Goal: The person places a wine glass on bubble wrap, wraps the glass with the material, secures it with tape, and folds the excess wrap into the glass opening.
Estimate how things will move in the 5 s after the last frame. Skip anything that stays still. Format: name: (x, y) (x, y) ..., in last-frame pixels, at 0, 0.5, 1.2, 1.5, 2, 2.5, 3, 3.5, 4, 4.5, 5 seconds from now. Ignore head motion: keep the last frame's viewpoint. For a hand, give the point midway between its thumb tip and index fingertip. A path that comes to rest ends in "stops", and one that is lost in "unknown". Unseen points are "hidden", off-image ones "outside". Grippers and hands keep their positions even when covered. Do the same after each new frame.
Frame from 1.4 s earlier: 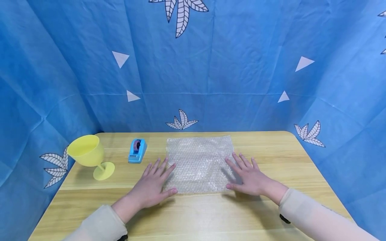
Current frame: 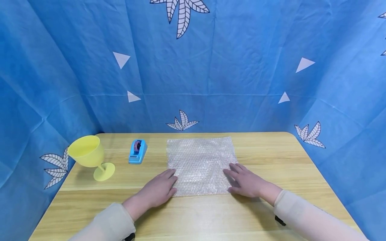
clear bubble wrap sheet: (201, 166) (201, 166) (201, 167) (201, 168) (200, 170) (200, 171) stops
left hand: (174, 184) (177, 183) (177, 188) (177, 190) (176, 193) unknown

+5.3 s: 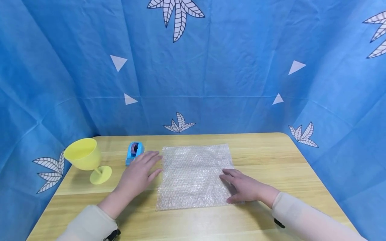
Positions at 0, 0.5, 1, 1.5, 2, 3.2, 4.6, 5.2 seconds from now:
yellow plastic wine glass: (88, 159) (88, 159) (88, 159) (88, 159) (88, 159) (90, 159) (99, 159) (113, 159)
left hand: (158, 164) (133, 146) (98, 139) (85, 143) (81, 145) (90, 158) (103, 169) (115, 168)

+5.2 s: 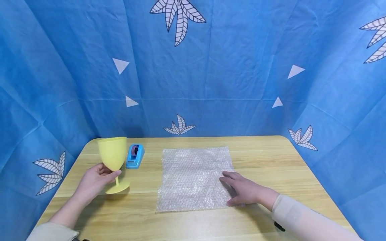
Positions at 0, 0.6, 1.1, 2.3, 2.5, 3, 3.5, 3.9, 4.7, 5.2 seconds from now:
yellow plastic wine glass: (114, 161) (136, 162) (153, 164) (166, 168) (167, 169) (168, 170) stops
left hand: (115, 169) (135, 173) (149, 178) (164, 180) (165, 181) (166, 183) stops

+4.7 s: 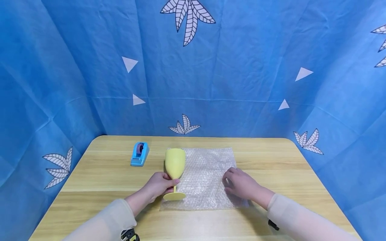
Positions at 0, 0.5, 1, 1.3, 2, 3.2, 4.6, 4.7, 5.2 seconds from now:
left hand: (172, 183) (173, 183) (174, 182) (174, 183) (174, 182) (161, 161) (171, 161) stops
right hand: (222, 185) (212, 178) (194, 164) (185, 157) (179, 155) (181, 157) (184, 155) stops

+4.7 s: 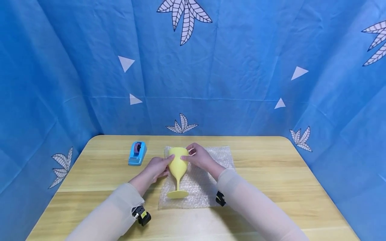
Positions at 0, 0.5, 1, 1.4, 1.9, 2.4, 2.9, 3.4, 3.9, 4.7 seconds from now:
yellow plastic wine glass: (178, 169) (180, 169) (182, 169) (183, 169) (185, 169) (186, 168) (188, 168) (189, 168) stops
left hand: (169, 160) (171, 161) (174, 161) (175, 160) (176, 160) (178, 160) (174, 160) (177, 158) (179, 156) (181, 155)
right hand: (181, 154) (182, 154) (184, 156) (187, 156) (188, 157) (189, 157) (191, 157) (194, 157) stops

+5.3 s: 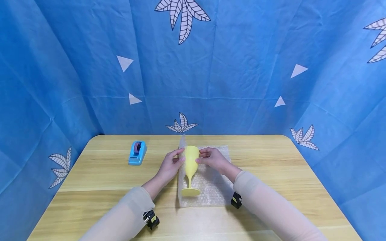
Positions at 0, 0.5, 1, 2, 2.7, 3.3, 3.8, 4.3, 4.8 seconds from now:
left hand: (182, 154) (183, 154) (183, 154) (185, 156) (187, 156) (189, 156) (191, 157) (192, 156) (183, 158)

